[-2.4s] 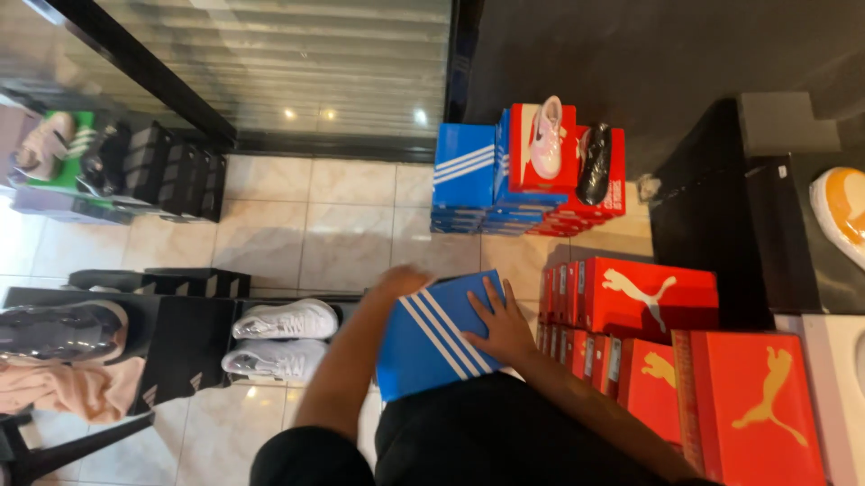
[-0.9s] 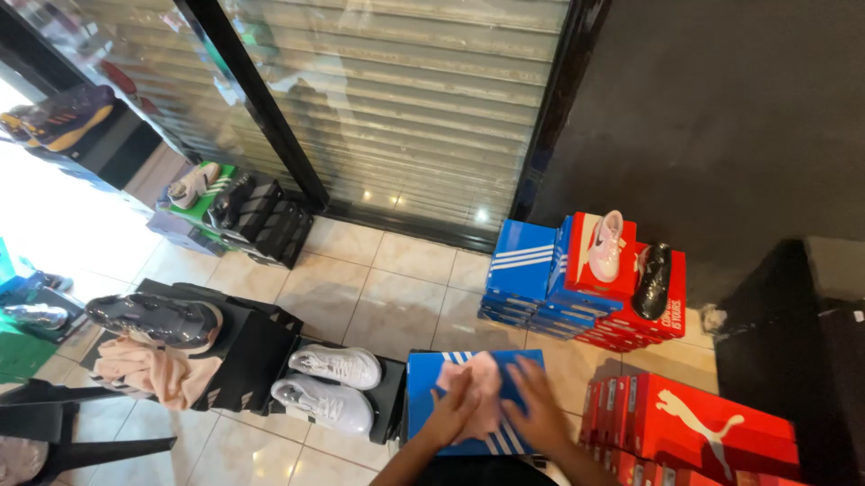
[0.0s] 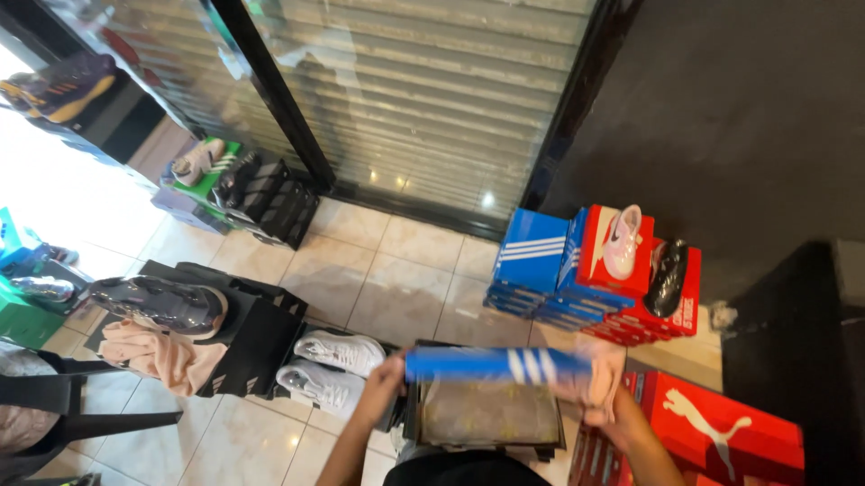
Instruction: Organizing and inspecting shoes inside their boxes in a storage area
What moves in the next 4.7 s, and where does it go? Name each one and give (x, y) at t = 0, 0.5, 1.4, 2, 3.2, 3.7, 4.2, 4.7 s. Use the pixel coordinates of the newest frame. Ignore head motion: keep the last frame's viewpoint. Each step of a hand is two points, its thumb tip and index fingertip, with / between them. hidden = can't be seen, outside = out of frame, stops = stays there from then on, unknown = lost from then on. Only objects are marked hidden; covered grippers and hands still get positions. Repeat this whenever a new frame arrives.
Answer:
blue Adidas shoebox: (489, 396) (490, 359) (490, 356) (495, 352) (503, 402) (510, 400) (514, 330) (546, 282)
pink cleaning cloth: (597, 378) (486, 288) (517, 310) (486, 304) outside (615, 483) (603, 450) (584, 365)
left hand: (405, 364)/(414, 360) (417, 280)/(425, 275) (422, 273)/(427, 277) (423, 276)/(430, 276) (444, 380)/(420, 356) (462, 393)/(439, 379) (486, 365)/(435, 331) (514, 334)/(465, 311)
right hand: (601, 382)/(587, 377) (471, 298)/(479, 275) (517, 287)/(523, 282) (482, 285)/(484, 280) (616, 469)/(591, 432) (589, 439)/(588, 428) (614, 466)/(584, 461) (566, 346)/(556, 320)

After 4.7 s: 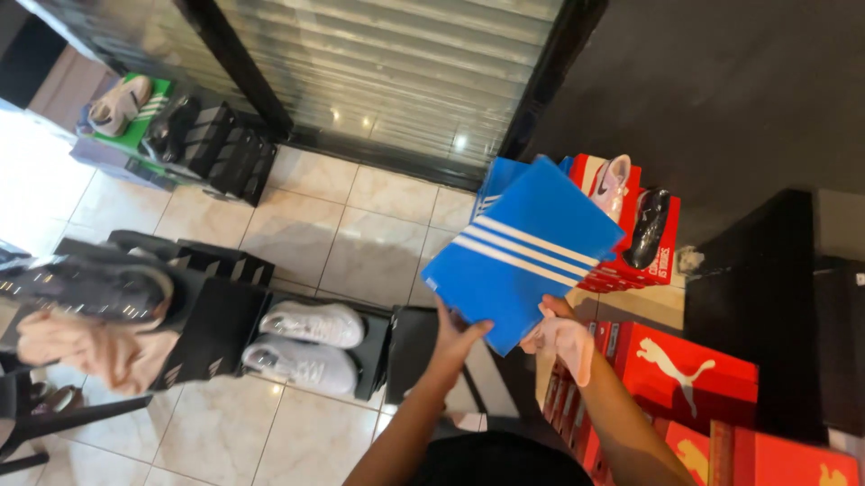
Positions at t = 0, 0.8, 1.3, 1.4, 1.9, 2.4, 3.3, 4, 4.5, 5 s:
blue Adidas shoebox: (522, 254) (521, 187) (521, 188) (523, 186) (535, 189) stops
pink cleaning cloth: (564, 342) (534, 295) (527, 270) (529, 267) (563, 251) (523, 332) (532, 362) (565, 373) (540, 393) (549, 358)
black Adidas shoebox: (459, 371) (459, 371) (459, 371) (459, 371) (459, 371) (459, 371) (466, 347) (472, 354) (461, 354) (455, 360)
left hand: (491, 317)/(436, 289) (485, 223)/(479, 223) (493, 211)/(471, 223) (493, 209)/(469, 223) (480, 203)/(469, 210) (447, 360)/(429, 328) (439, 374)/(415, 340) (409, 349)/(393, 350) (416, 341)/(396, 341) (414, 346)/(411, 345)
right hand: (545, 322)/(533, 294) (530, 273)/(521, 271) (529, 248)/(526, 244) (529, 246)/(527, 240) (554, 242)/(540, 230) (519, 330)/(522, 318) (522, 380)/(523, 342) (560, 345)/(555, 344) (540, 353)/(531, 363) (541, 338)/(540, 329)

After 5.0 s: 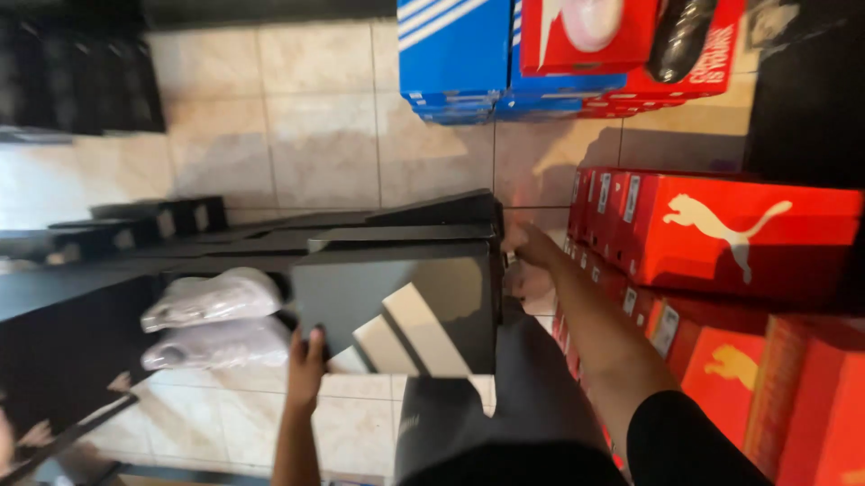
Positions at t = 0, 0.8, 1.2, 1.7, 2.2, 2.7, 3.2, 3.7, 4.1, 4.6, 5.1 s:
pink cleaning cloth: (524, 270) (513, 218) (525, 214) (465, 296) (349, 311) (319, 264) (457, 279) (484, 301) (447, 336) (363, 328) (494, 365)
black Adidas shoebox: (395, 313) (418, 323) (417, 314) (413, 301) (420, 301) (407, 307) (409, 290) (411, 291) (417, 298) (429, 300) (422, 312)
left hand: (317, 334)/(321, 323) (318, 325)/(316, 315) (319, 320)/(314, 308) (327, 311)/(310, 287) (318, 297)/(313, 266) (339, 299)/(317, 268) (337, 283)/(313, 258) (341, 285)/(314, 261) (340, 286)/(317, 263) (336, 294)/(321, 253) (344, 301)/(334, 270)
right hand: (512, 247)/(512, 233) (515, 225)/(506, 204) (525, 222)/(520, 209) (460, 312)/(472, 242) (349, 310)/(334, 269) (293, 239)/(340, 244) (457, 250)/(452, 216) (469, 288)/(457, 254) (437, 353)/(425, 315) (354, 340)/(334, 293) (508, 351)/(533, 324)

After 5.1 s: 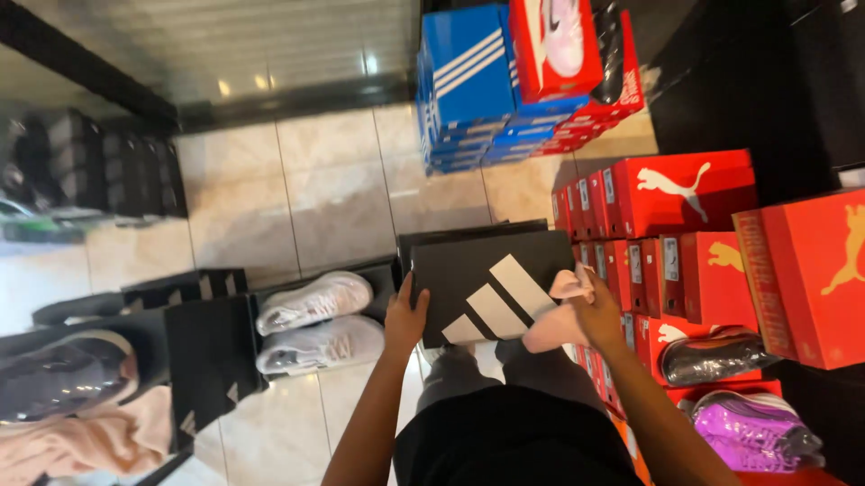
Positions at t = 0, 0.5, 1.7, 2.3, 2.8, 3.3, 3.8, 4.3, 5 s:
pink cleaning cloth: (561, 311) (581, 217) (506, 179) (464, 197) (465, 232) (642, 332) (619, 328) (714, 213) (731, 241)
black Adidas shoebox: (492, 288) (507, 233) (525, 179) (535, 183) (548, 173) (525, 248) (531, 257) (713, 128) (734, 181)
left hand: (428, 294)/(412, 275) (401, 186)/(400, 178) (408, 147)/(412, 154) (406, 163)/(413, 170) (400, 166)/(401, 164) (447, 288)/(424, 268) (442, 301)/(431, 288) (610, 150)/(560, 147) (649, 202)/(645, 203)
right hand: (570, 293)/(580, 270) (610, 200)/(599, 184) (502, 171)/(500, 150) (468, 192)/(458, 178) (467, 236)/(458, 229) (624, 301)/(614, 296) (601, 301)/(585, 284) (713, 230)/(754, 202) (733, 239)/(755, 228)

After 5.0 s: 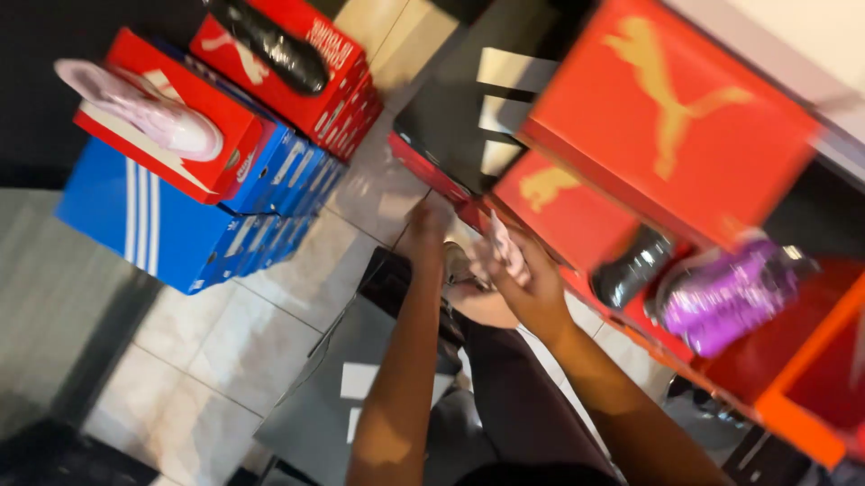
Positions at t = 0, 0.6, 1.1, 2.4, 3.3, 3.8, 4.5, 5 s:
pink cleaning cloth: (489, 277) outside outside outside outside outside outside outside
left hand: (439, 207)/(439, 207) (773, 485)/(789, 448) outside outside outside outside outside outside
right hand: (491, 270)/(500, 237) outside outside outside outside outside outside outside

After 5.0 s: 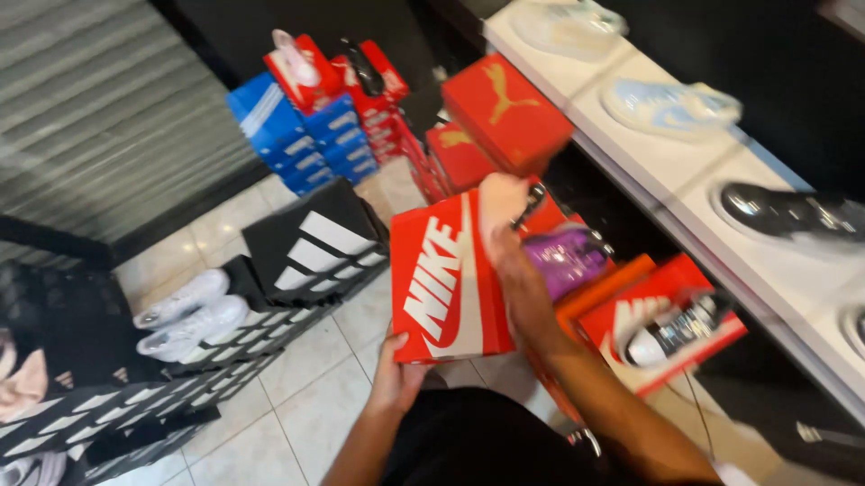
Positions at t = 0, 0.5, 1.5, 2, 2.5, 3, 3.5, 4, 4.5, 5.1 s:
pink cleaning cloth: (500, 205) (421, 201) (281, 159) (345, 175) (321, 160) (315, 157) (334, 167) (306, 200) (283, 264) outside
red Nike shoebox: (450, 277) (329, 201) (245, 144) (250, 122) (267, 109) (275, 107) (272, 117) (272, 117) (272, 117) hidden
left hand: (404, 337)/(414, 305) (343, 260)/(323, 242) (290, 209)/(273, 200) (258, 164)/(251, 162) (272, 139)/(265, 141) (275, 136)/(267, 137) (302, 156)/(295, 149) (285, 200)/(278, 195) (250, 279)/(251, 278) outside
right hand: (503, 270)/(502, 238) (434, 199)/(426, 179) (311, 166)/(284, 166) (323, 164)/(331, 150) (304, 145)/(325, 129) (301, 139)/(325, 126) (353, 160)/(352, 160) (299, 190)/(287, 186) (285, 265)/(259, 265) outside

